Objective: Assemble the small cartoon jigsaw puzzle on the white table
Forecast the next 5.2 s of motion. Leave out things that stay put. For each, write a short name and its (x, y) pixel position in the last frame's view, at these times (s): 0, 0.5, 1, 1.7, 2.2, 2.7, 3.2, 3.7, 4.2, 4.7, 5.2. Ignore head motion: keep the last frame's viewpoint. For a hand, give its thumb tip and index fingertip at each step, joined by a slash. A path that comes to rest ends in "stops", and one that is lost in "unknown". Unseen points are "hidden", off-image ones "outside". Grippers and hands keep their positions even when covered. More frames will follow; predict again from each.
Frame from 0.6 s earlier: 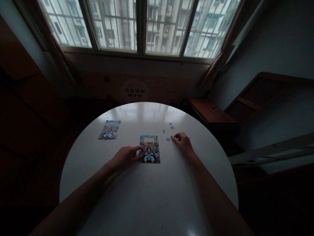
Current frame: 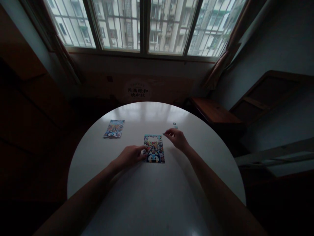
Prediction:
small jigsaw piece: (164, 134) (149, 139) (150, 140) hidden hidden hidden hidden hidden hidden hidden hidden
right hand: (165, 134)/(166, 135) (150, 139)/(149, 139) (151, 140)/(149, 139) (160, 132)/(154, 131) (183, 128)/(179, 127) (187, 136)/(186, 133) (183, 138)/(182, 136) (183, 139)/(181, 136) (177, 130)/(177, 127) stops

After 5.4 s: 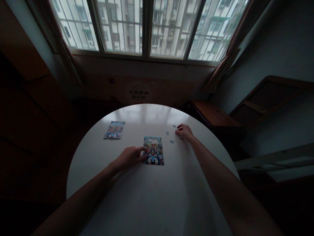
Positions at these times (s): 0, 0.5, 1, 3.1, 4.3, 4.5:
small jigsaw piece: (176, 129) (153, 138) (152, 141) hidden hidden hidden
small jigsaw piece: (182, 138) (182, 138) (182, 138) (180, 139) (156, 142) (155, 143)
right hand: (175, 132)/(176, 129) (154, 137)/(152, 137) (153, 141)/(151, 140) (182, 141)/(182, 140) (157, 143)/(155, 143) (157, 143)/(155, 143)

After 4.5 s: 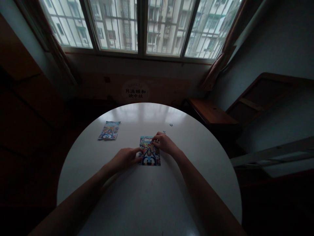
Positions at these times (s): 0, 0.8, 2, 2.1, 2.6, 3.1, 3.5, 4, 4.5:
small jigsaw piece: (168, 141) (168, 141) (168, 141) (168, 141) (168, 141) (167, 140) (155, 135) (146, 138) (147, 139)
right hand: (154, 142)/(152, 142) (154, 144)/(151, 144) (171, 139)/(170, 138) (171, 141)/(170, 139) (170, 142)/(169, 141) (169, 142)/(169, 140) (156, 136)/(156, 135) (146, 138)/(144, 137) (146, 139)/(146, 138)

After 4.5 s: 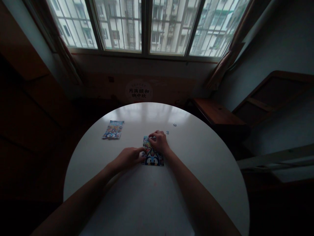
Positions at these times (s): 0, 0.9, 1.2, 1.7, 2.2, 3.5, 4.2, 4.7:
small jigsaw piece: (167, 132) (167, 132) (167, 132) (167, 132) (166, 132) (154, 139) hidden hidden
right hand: (150, 139)/(149, 137) (177, 130)/(175, 128) (170, 132)/(171, 131) (168, 133)/(169, 132) (166, 132)/(167, 132) (156, 139)/(151, 140) (169, 131)/(170, 126) (167, 130)/(172, 125)

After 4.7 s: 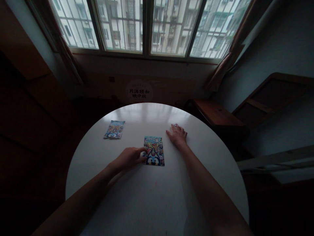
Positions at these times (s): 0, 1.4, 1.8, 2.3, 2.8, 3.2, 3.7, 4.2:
small jigsaw piece: (174, 126) (171, 130) (172, 131) (170, 131) (168, 132) (172, 130) (171, 130) (159, 136)
right hand: (167, 131)/(172, 125) (174, 132)/(174, 127) (171, 132)/(172, 131) (170, 134)/(170, 129) (169, 133)/(167, 131) (171, 129)/(173, 129) (172, 129)/(172, 128) (160, 136)/(158, 135)

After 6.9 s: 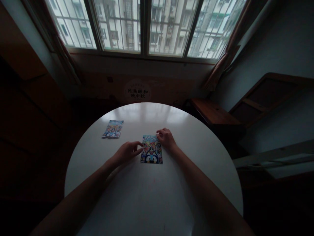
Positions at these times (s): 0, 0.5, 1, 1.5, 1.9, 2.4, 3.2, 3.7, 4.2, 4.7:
cartoon jigsaw puzzle: (152, 149) (151, 149) (163, 139) (182, 131) (188, 130) (193, 131) stops
cartoon reference picture sheet: (113, 129) (113, 129) (113, 129) (113, 129) (113, 129) (117, 130) (133, 133) (165, 130) (189, 129) (175, 131)
left hand: (143, 150)/(143, 148) (139, 143)/(139, 145) (140, 145)/(140, 146) (137, 141)/(137, 141) (128, 138)/(125, 130) (123, 135)/(117, 130) (129, 134)/(128, 134) (131, 137)/(132, 139) (131, 139)/(132, 140) (132, 139)/(132, 142)
right hand: (158, 134)/(156, 133) (143, 165)/(143, 147) (159, 149)/(158, 139) (179, 136)/(181, 130) (183, 135)/(186, 130) (170, 136)/(171, 131) (138, 142)/(137, 142) (179, 131)/(176, 132) (201, 134)/(200, 134) (181, 138)/(180, 134)

